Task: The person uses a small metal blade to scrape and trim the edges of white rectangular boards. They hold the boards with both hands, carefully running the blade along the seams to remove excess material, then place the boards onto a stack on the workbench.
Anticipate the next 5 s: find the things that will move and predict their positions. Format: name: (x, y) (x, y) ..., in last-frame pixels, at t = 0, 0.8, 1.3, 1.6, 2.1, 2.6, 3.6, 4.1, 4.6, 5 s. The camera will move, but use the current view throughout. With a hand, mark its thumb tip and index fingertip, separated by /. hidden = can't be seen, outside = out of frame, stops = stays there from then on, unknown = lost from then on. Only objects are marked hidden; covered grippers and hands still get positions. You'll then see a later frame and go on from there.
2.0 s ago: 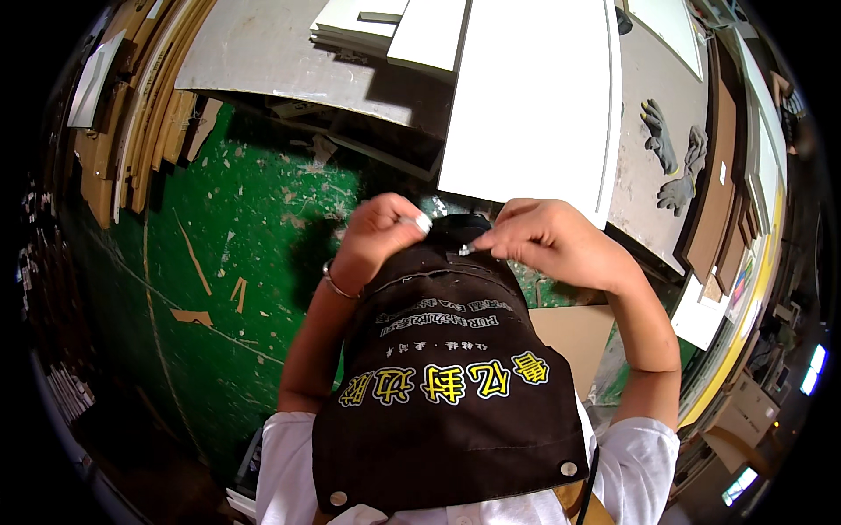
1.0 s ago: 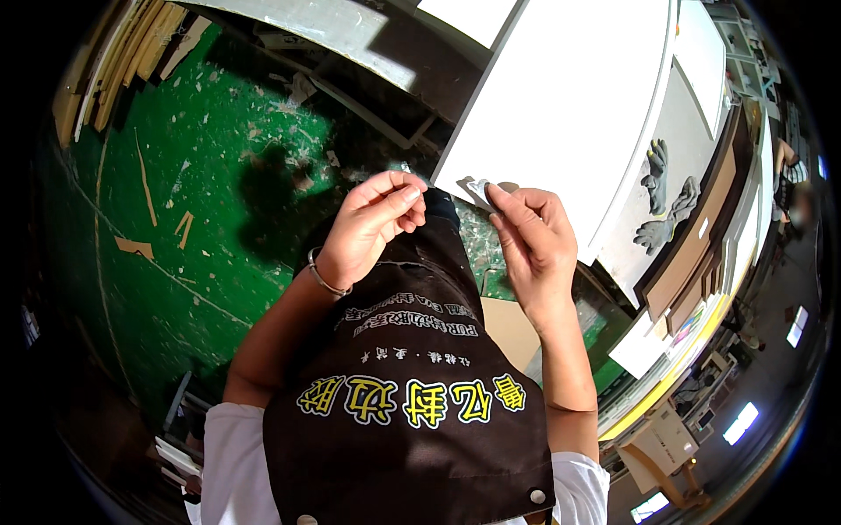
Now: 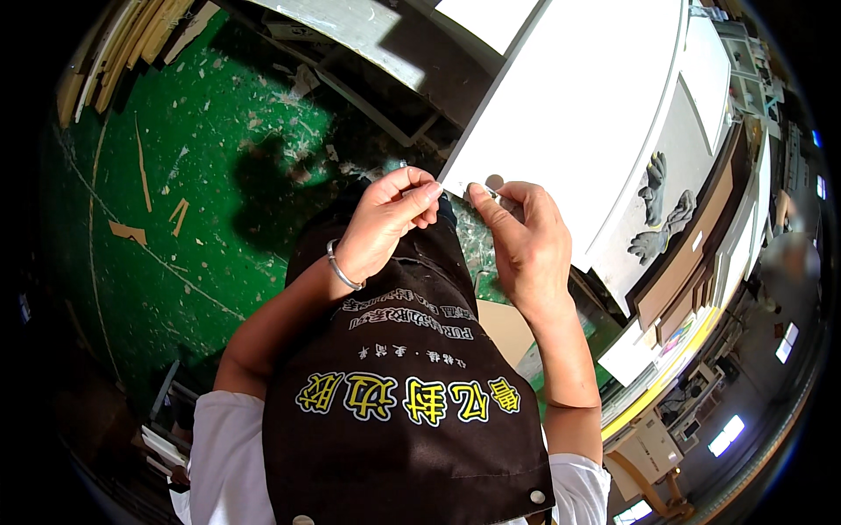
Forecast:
left hand: (431, 188)/(435, 192) (429, 188)/(436, 194) (427, 189)/(436, 195) (429, 190)/(440, 196) (419, 189)/(431, 193) (413, 190)/(422, 194) (407, 194)/(418, 196) (405, 196)/(415, 198) (400, 194)/(412, 196) (398, 193)/(410, 195)

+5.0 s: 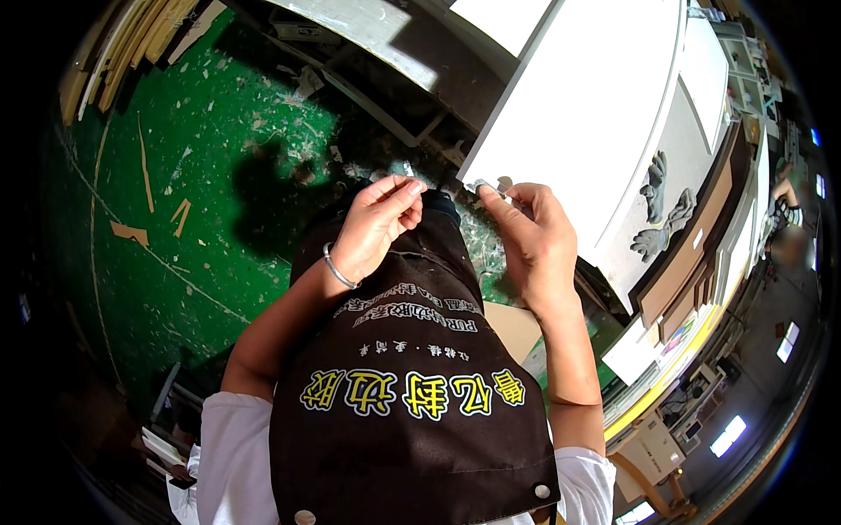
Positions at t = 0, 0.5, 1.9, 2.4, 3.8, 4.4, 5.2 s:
small metal scraper blade: (489, 189) (493, 190) (495, 191) (492, 188) (476, 201) (452, 218) (486, 194)
right hand: (504, 218)/(489, 193) (500, 210)/(490, 189) (506, 212)/(493, 190) (500, 212)/(492, 188) (494, 240)/(483, 205) (474, 253)/(461, 217) (496, 237)/(491, 195)

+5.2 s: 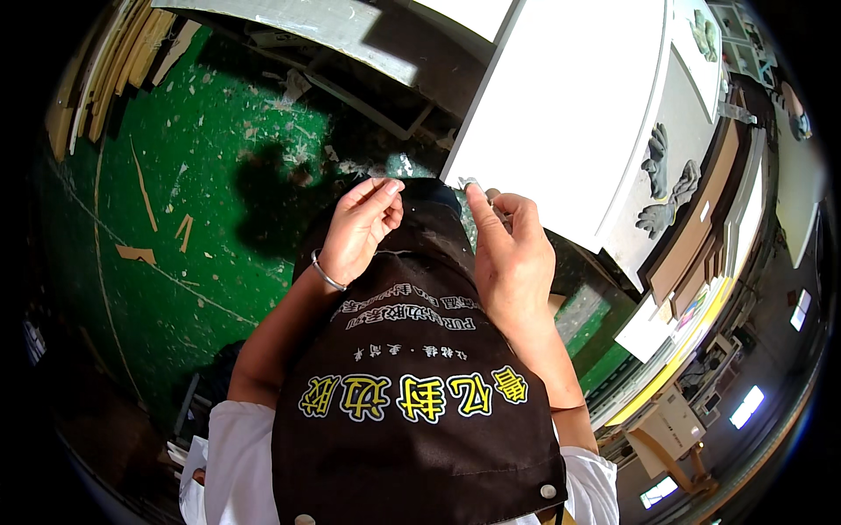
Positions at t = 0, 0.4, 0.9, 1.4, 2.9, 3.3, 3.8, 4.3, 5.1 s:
small metal scraper blade: (473, 189) (483, 189) (474, 193) (481, 193) (476, 193) (477, 184) (478, 184) (482, 231) (481, 247)
left hand: (389, 187)/(399, 188) (388, 186)/(397, 186) (386, 187)/(395, 186) (381, 186)/(391, 185) (380, 186)/(389, 187) (377, 187)/(388, 186) (374, 186)/(384, 187) (382, 167)/(396, 163) (387, 194)/(400, 189)
right hand: (489, 233)/(478, 190) (495, 233)/(486, 192) (494, 236)/(483, 198) (502, 234)/(486, 194) (498, 233)/(479, 198) (498, 226)/(479, 189) (496, 228)/(482, 189) (492, 253)/(493, 221) (468, 250)/(490, 232)

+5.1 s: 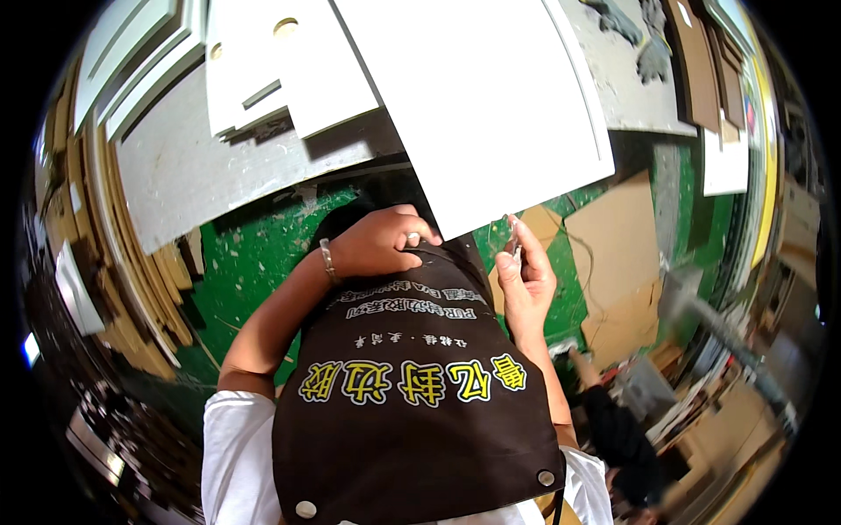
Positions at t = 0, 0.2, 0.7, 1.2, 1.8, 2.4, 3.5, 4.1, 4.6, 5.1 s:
small metal scraper blade: (513, 241) (491, 252) (434, 275) (463, 251) (458, 231) (469, 227) (463, 237) (452, 238) (460, 234) (478, 252)
thin tool with white end: (413, 239) (408, 236) (393, 228) (399, 189) stops
left hand: (420, 256)/(426, 243) (393, 208)/(393, 219) (416, 247)/(428, 243) (423, 196)/(417, 205) (431, 194)/(410, 211) (427, 197)/(420, 209) stops
right hand: (504, 253)/(513, 222) (486, 268)/(498, 240) (444, 292)/(430, 255) (460, 272)/(473, 248) (463, 263)/(467, 232) (468, 260)/(477, 229) (463, 260)/(474, 234) (459, 277)/(460, 236) (462, 265)/(466, 236) (472, 264)/(494, 237)

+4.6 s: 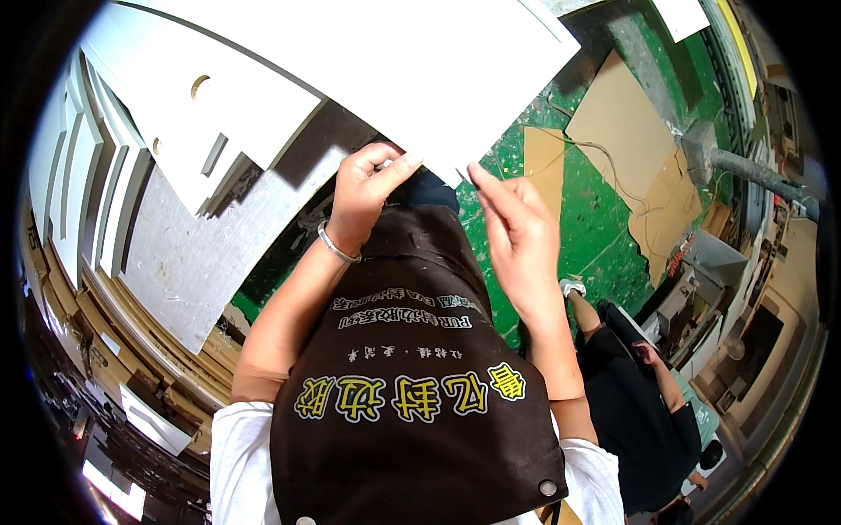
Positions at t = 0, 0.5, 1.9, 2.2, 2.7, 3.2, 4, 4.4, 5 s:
small metal scraper blade: (467, 179) (493, 187) (475, 167) (467, 175) (469, 176) (478, 167) (522, 192) (494, 169) (459, 166)
thin tool with white end: (382, 165) (382, 165) hidden hidden hidden hidden hidden (426, 213) (380, 182)
left hand: (417, 158)/(410, 176) (415, 161)/(413, 173) (394, 146)/(390, 162) (395, 146)/(390, 161) (395, 145)/(390, 160) (395, 146)/(390, 160) (403, 152)/(397, 178) (454, 218)/(455, 212) (396, 139)/(385, 173)
right hand: (485, 207)/(473, 177) (494, 201)/(501, 165) (469, 191)/(477, 151) (469, 194)/(477, 154) (472, 193)/(481, 154) (473, 187)/(482, 149) (513, 209)/(522, 174) (503, 182)/(498, 157) (497, 188)/(465, 158)

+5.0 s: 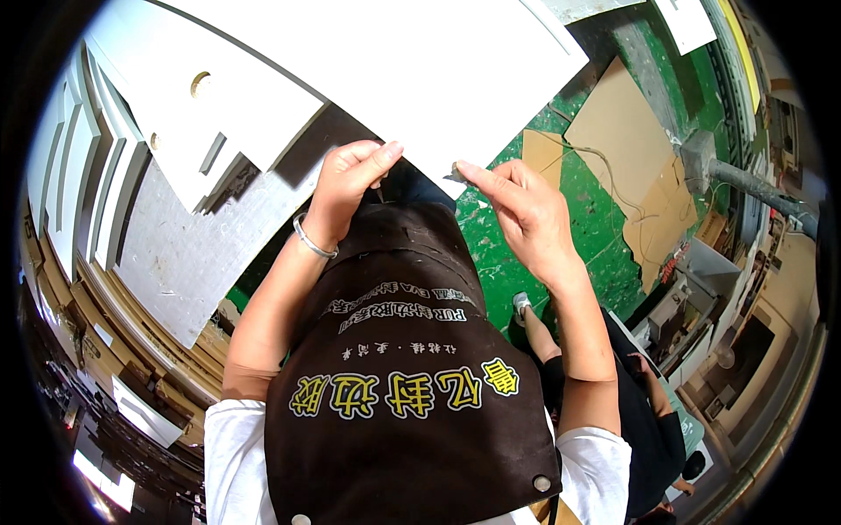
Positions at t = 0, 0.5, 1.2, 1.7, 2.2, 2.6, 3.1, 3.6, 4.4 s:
small metal scraper blade: (459, 175) (456, 172) (508, 189) (481, 177) (473, 186) (473, 183) (475, 182) (465, 215) (440, 204)
thin tool with white end: (378, 188) (376, 188) (396, 196) (408, 201) (379, 194) stops
left hand: (396, 145)/(383, 178) (397, 145)/(382, 179) (408, 155)/(403, 184) (437, 216)/(442, 209) (403, 149)/(393, 181) stops
right hand: (495, 198)/(464, 167) (494, 194)/(460, 167) (516, 212)/(509, 178) (497, 202)/(487, 167) (502, 207)/(479, 176) (499, 206)/(479, 178) (499, 208)/(480, 179) (490, 229)/(474, 202) (473, 221)/(448, 204)

